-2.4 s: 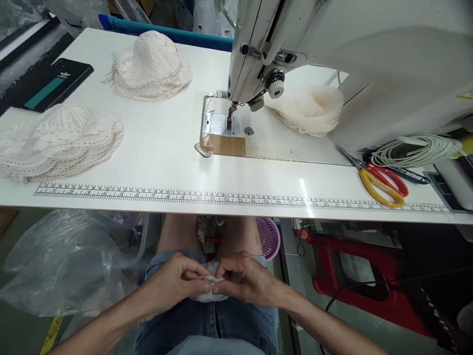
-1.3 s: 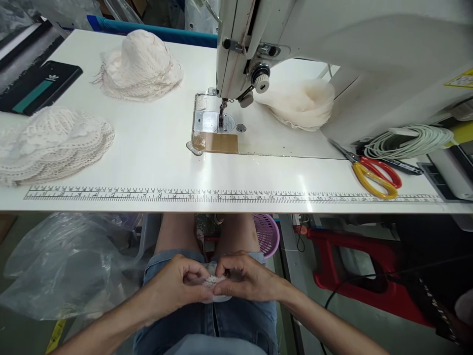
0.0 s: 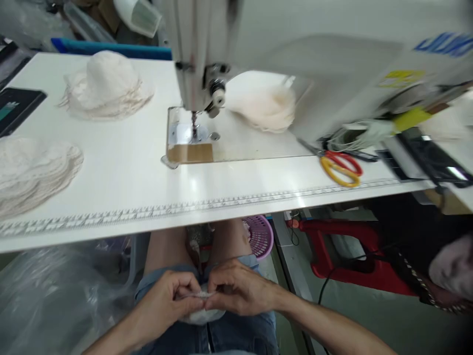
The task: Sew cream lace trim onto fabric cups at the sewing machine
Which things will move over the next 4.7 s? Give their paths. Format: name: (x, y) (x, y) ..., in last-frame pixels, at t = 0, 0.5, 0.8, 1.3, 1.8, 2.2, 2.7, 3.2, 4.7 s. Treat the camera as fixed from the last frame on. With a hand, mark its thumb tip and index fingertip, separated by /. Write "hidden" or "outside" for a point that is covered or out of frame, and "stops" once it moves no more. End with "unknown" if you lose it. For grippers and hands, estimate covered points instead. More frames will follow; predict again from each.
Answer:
red and yellow handled scissors: (331, 161) (333, 163) (325, 167) (258, 289) (251, 295) (250, 294) (250, 294) (253, 295) (248, 293)
cream lace fabric cup: (202, 304) (215, 294) (207, 297) (202, 296) stops
left hand: (212, 301)/(194, 307) (217, 290)/(205, 290) (214, 295)/(204, 295) (203, 299)/(204, 301) (199, 300)/(199, 309) (201, 297)/(201, 306) stops
right hand: (201, 313)/(209, 305) (343, 167)/(340, 168) (330, 177)/(332, 167) (266, 299)/(257, 272) (261, 302)/(249, 285) (260, 303)/(246, 283) (264, 302)/(249, 282) (265, 303)/(252, 286) (259, 301)/(247, 282)

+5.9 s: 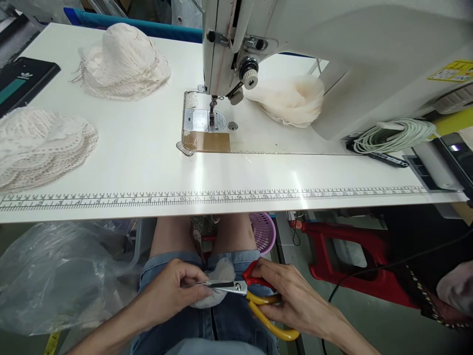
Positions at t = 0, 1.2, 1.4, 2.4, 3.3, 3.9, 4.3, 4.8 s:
red and yellow handled scissors: (253, 292) (251, 293) (252, 291) (289, 164) stops
cream lace fabric cup: (213, 287) (213, 292) (213, 292) (202, 284) (201, 285) (198, 289) (198, 293) (200, 295)
left hand: (214, 289)/(209, 301) (217, 293)/(201, 304) (215, 292)/(208, 302) (205, 281)/(204, 288) (199, 296)/(204, 293) (191, 295)/(202, 298) (190, 297)/(200, 304) (188, 301)/(194, 303)
right hand: (263, 301)/(249, 281) (255, 310)/(249, 286) (260, 304)/(249, 281) (221, 277)/(221, 250) (202, 290)/(210, 281) (208, 297)/(220, 281) (208, 303)/(211, 287) (215, 297)/(216, 285)

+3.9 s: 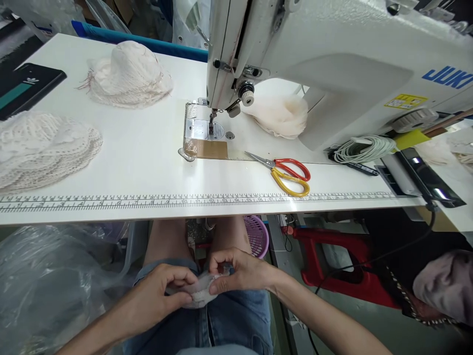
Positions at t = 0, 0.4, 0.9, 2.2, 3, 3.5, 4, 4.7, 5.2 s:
left hand: (191, 296)/(202, 299) (190, 298)/(200, 305) (188, 302)/(193, 305) (202, 294)/(198, 303) (203, 293)/(194, 301) (204, 294)/(193, 302) (199, 290)/(200, 308) (191, 310)/(198, 311) (187, 308)/(195, 311)
right hand: (210, 296)/(219, 281) (210, 301)/(211, 287) (216, 295)/(216, 285) (223, 310)/(213, 285) (212, 313)/(207, 282) (213, 300)/(206, 290) (212, 304)/(208, 298) (213, 299)/(209, 292) (221, 291)/(219, 282)

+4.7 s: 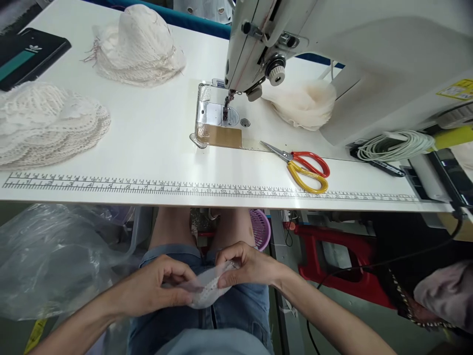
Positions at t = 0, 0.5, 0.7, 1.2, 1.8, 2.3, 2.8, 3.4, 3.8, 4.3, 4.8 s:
left hand: (198, 298)/(204, 299) (194, 295)/(200, 298) (191, 297)/(198, 297) (196, 299)/(197, 303) (199, 296)/(199, 300) (200, 292)/(192, 298) (204, 293)/(197, 302) (202, 290)/(196, 302) (207, 300)/(190, 303) (205, 290)/(185, 296) unknown
right hand: (220, 290)/(216, 282) (229, 282)/(225, 273) (229, 282)/(227, 274) (223, 287)/(222, 278) (210, 293)/(209, 286) (210, 294)/(215, 282) (211, 300)/(212, 284) (207, 297)/(213, 290) (207, 299)/(213, 294) (208, 297)/(212, 289) (210, 289)/(214, 283)

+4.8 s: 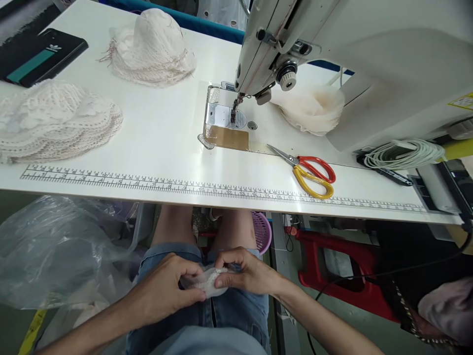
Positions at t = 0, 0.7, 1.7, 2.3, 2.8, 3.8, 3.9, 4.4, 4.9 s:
cream lace fabric cup: (211, 282) (209, 282) (209, 286) (213, 285) (215, 281) (213, 257) (212, 257) (220, 300) (217, 297)
right hand: (213, 288)/(216, 282) (209, 294)/(211, 287) (210, 291)/(211, 289) (216, 289)/(217, 286) (221, 287)/(221, 285) (228, 277)/(222, 276) (225, 279)/(223, 280) (240, 285)/(240, 285) (308, 175)/(306, 164)

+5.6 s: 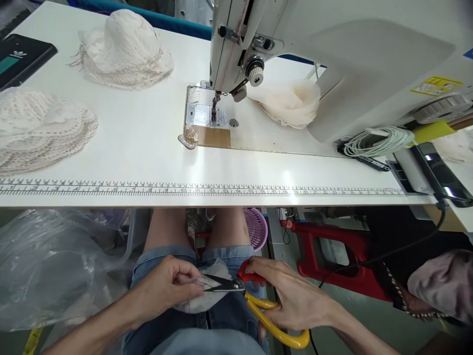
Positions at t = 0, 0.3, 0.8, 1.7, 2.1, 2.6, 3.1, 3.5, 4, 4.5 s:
red and yellow handled scissors: (252, 293) (249, 290) (249, 290) (246, 290) (245, 289) (241, 289) (239, 289) (277, 243) (304, 153) hidden
cream lace fabric cup: (207, 291) (206, 288) (205, 288) (206, 288) (206, 289) (206, 289) (206, 290) (204, 286) (164, 205) (108, 92)
right hand: (258, 323)/(245, 279) (255, 314)/(243, 279) (255, 319)/(244, 283) (251, 305)/(244, 288) (250, 321)/(241, 285) (245, 313)/(237, 286) (240, 317)/(236, 285) (272, 254)/(269, 233) (249, 200)/(245, 187) outside/(108, 61)

